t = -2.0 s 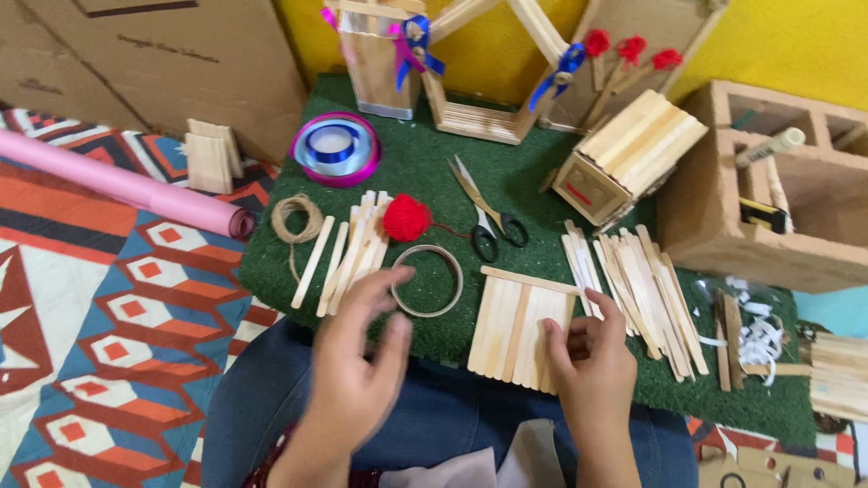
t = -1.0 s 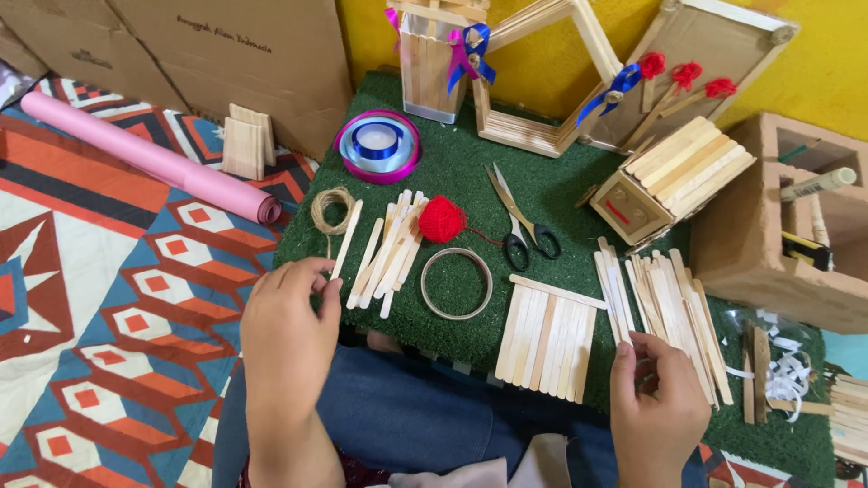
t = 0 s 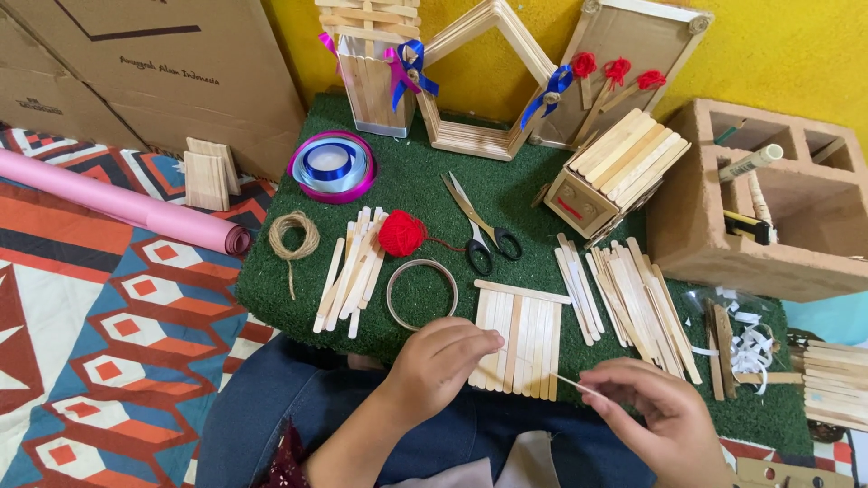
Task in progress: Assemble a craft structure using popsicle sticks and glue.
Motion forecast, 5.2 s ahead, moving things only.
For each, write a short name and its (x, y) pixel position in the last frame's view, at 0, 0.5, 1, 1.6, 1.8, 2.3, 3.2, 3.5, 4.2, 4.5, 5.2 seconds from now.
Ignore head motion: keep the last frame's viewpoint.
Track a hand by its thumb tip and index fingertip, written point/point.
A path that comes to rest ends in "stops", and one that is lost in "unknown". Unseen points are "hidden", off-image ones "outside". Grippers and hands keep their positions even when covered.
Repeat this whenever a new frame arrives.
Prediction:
wooden popsicle stick: (545, 373) (555, 339) (531, 299) (519, 293) (525, 294) (514, 296) stops
left hand: (487, 349)/(499, 342) (507, 374)/(502, 372) (486, 295)/(493, 296) (473, 293)/(482, 270) (469, 295)/(480, 280) (463, 293)/(477, 280) (459, 294)/(477, 289) stops
right hand: (592, 402)/(582, 382) (607, 374)/(617, 331) (578, 313)/(571, 303) (560, 310)/(553, 303) (553, 316)/(552, 304) (561, 308)/(550, 301) (549, 304)/(549, 292) (558, 302)/(549, 289) (557, 299)/(548, 289) (556, 297)/(547, 291) (558, 302)/(553, 297)

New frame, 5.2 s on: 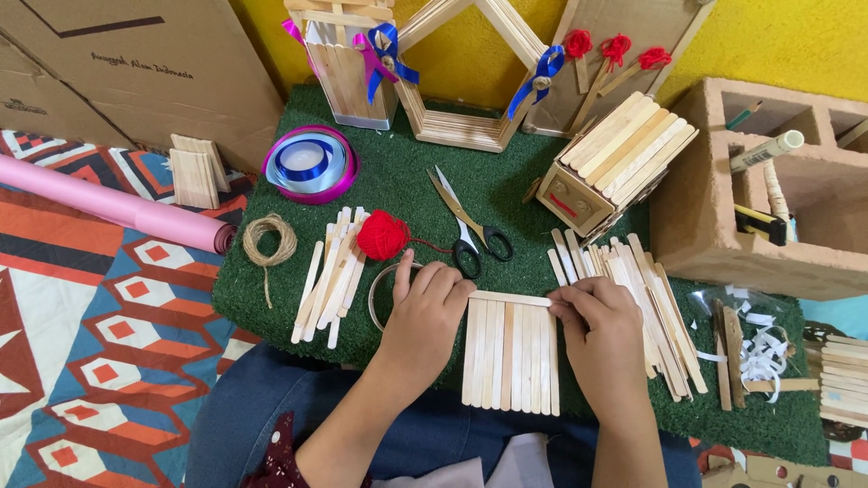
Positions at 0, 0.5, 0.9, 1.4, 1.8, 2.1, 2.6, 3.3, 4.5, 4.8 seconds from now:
square popsicle stick panel with cardboard backing: (511, 352) (508, 356) (509, 357) (506, 355) (502, 357) (502, 356) (505, 359) (502, 372) (498, 381) (501, 369)
wooden popsicle stick: (513, 298) (514, 302) (513, 303) (516, 302) (513, 303) (513, 303) (515, 304) (508, 337) (505, 343) (501, 345)
left hand: (449, 299)/(469, 291) (461, 300)/(471, 294) (452, 301)/(469, 294) (453, 300)/(471, 286) (453, 299)/(470, 292) (457, 302)/(471, 288) (488, 331)/(493, 304) (494, 338)/(492, 342) (506, 355)/(495, 311) (500, 352)/(489, 325)
right hand: (559, 303)/(554, 297) (560, 315)/(552, 293) (564, 312)/(553, 309) (571, 314)/(563, 311) (565, 311)/(561, 319) (556, 314)/(547, 302) (537, 312)/(533, 305) (540, 338)/(533, 340) (545, 360)/(548, 334) (552, 359)/(551, 350)

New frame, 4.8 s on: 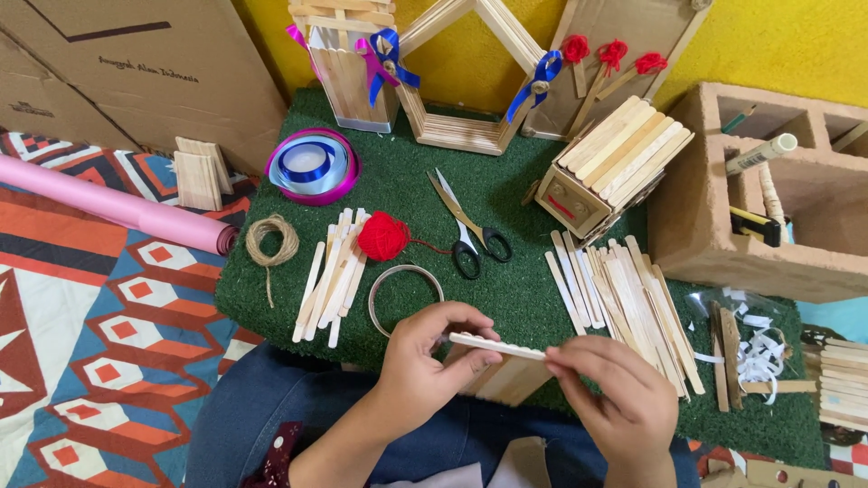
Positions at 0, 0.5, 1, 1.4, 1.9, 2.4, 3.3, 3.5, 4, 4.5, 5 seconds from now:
square popsicle stick panel with cardboard backing: (502, 373) (512, 393) (496, 371) (487, 367) (507, 321) (546, 356) (517, 348) (514, 346) (518, 344) (522, 341) (513, 332)
wooden popsicle stick: (502, 348) (515, 404) (538, 370) (552, 347) (569, 322) (558, 300) (463, 353) (476, 377) (477, 376) (478, 374) (469, 355)
wooden popsicle stick: (566, 294) (566, 294) (566, 294) (566, 294) (566, 294) (566, 294) (566, 294) (566, 294) (575, 304) (574, 319) (506, 368)
left hand: (501, 355)/(490, 328) (484, 380)/(484, 338) (467, 335)/(483, 333) (466, 328)/(449, 279) (478, 325)/(477, 296) (490, 401)/(487, 384) (480, 345)/(452, 281) (503, 378)/(453, 285) (518, 419)/(507, 352) (506, 383)/(488, 308) (504, 367)/(499, 362)
right hand: (553, 363)/(552, 354) (549, 422)/(543, 387) (531, 433)/(529, 420) (529, 425)/(529, 407) (548, 357)/(574, 318) (591, 323)/(605, 291) (603, 370)/(610, 312) (563, 358)/(590, 301) (596, 344)/(598, 346) (594, 371)/(587, 375) (541, 374)/(536, 366)

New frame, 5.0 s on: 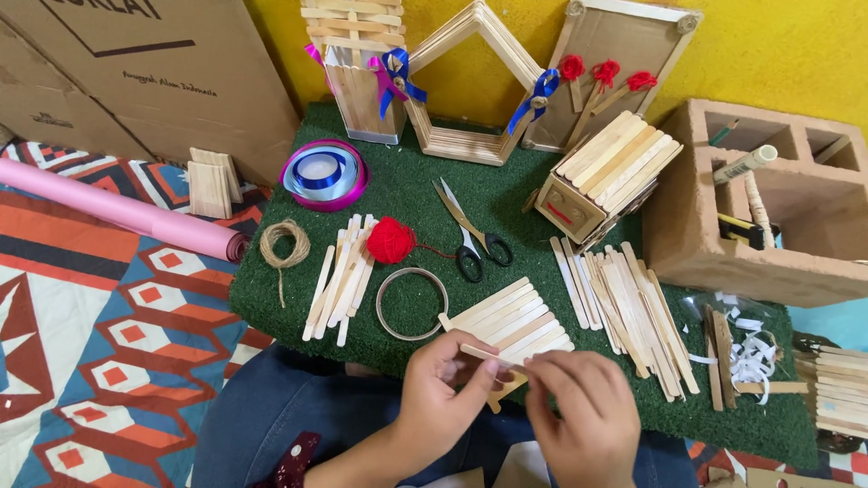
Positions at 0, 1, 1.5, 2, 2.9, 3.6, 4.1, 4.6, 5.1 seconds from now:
wooden popsicle stick: (499, 361) (508, 369) (516, 371) (512, 370) (521, 371) (517, 367) (518, 369) (512, 370) (515, 381)
left hand: (499, 365)/(494, 360) (504, 376)/(514, 370) (505, 383)/(515, 374) (503, 379)/(514, 377) (510, 392)/(521, 374) (506, 387)/(517, 375) (504, 387)/(515, 377) (499, 383)/(511, 370) (504, 388)/(520, 372)
right hand: (533, 371)/(529, 363) (513, 374)/(518, 363) (516, 383)/(518, 370) (524, 382)/(520, 368) (524, 382)/(525, 369) (522, 380)/(521, 365) (520, 384)/(520, 368) (530, 384)/(527, 370) (521, 383)/(520, 374)

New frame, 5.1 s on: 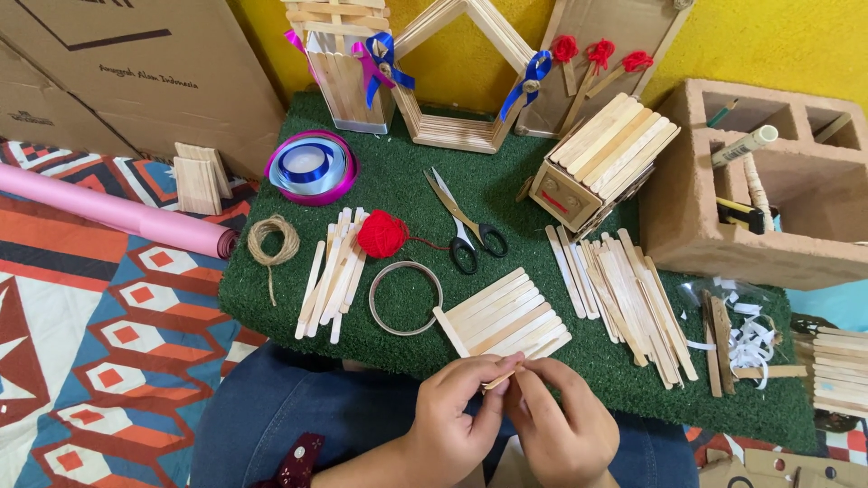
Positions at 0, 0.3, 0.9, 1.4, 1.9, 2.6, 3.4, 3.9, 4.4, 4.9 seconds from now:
wooden popsicle stick: (510, 374) (508, 373) (493, 337) (482, 334) (526, 367) (540, 294) stops
left hand: (500, 381)/(515, 364) (500, 380)/(512, 367) (456, 335)/(476, 331) (447, 333)/(464, 330) (490, 356)/(496, 359) (534, 423)/(513, 346) (530, 340)/(531, 292) (529, 335)/(529, 295) (528, 332)/(532, 292) (523, 326)/(533, 292)
right hand: (517, 375)/(516, 366) (508, 382)/(514, 374) (692, 328)/(684, 327) (763, 357)/(747, 338) (572, 389)/(562, 360) (572, 329)/(565, 324) (560, 328)/(563, 330) (552, 335)/(555, 331) (570, 357)/(567, 329) (571, 351)/(559, 336)

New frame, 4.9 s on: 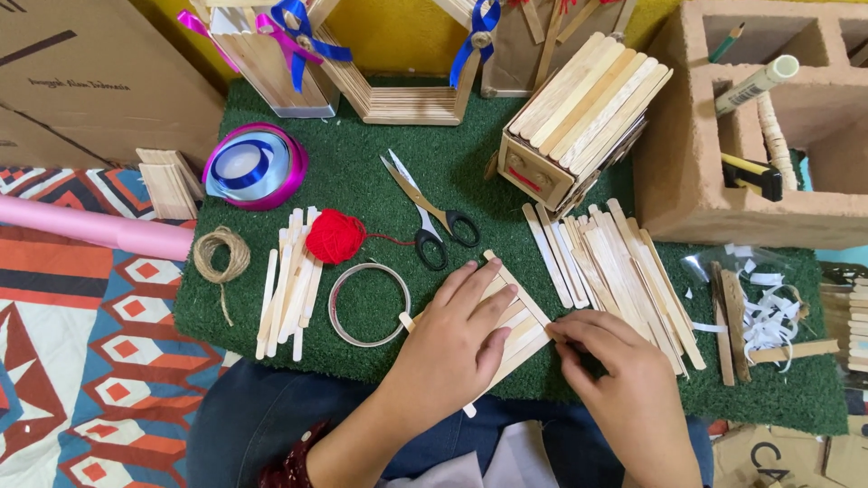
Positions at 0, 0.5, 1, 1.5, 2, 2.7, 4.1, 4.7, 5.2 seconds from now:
square popsicle stick panel with cardboard backing: (477, 329) (476, 330) (479, 329) (477, 323) (486, 335) (465, 325) (486, 288) (470, 280) (478, 290)
wooden popsicle stick: (438, 365) (436, 366) (439, 365) (428, 351) (431, 353) (406, 321) (415, 279) (401, 276) (406, 287)
wooden popsicle stick: (521, 294) (519, 293) (521, 292) (516, 294) (526, 315) (519, 328) (547, 295) (531, 277) (540, 295)
left hand: (505, 328)/(513, 289) (504, 328)/(513, 289) (507, 329)/(513, 288) (538, 397)/(534, 316) (522, 379)/(540, 334) (367, 314)/(362, 316) (438, 295)/(427, 246) (425, 287)/(412, 243) (429, 296)/(432, 249)
right hand: (564, 348)/(550, 333) (563, 347)/(548, 334) (564, 344)/(549, 331) (562, 337)/(551, 330) (563, 336)/(553, 326) (533, 332)/(531, 320) (551, 306)/(561, 272) (525, 347)/(522, 292) (553, 326)/(566, 256)

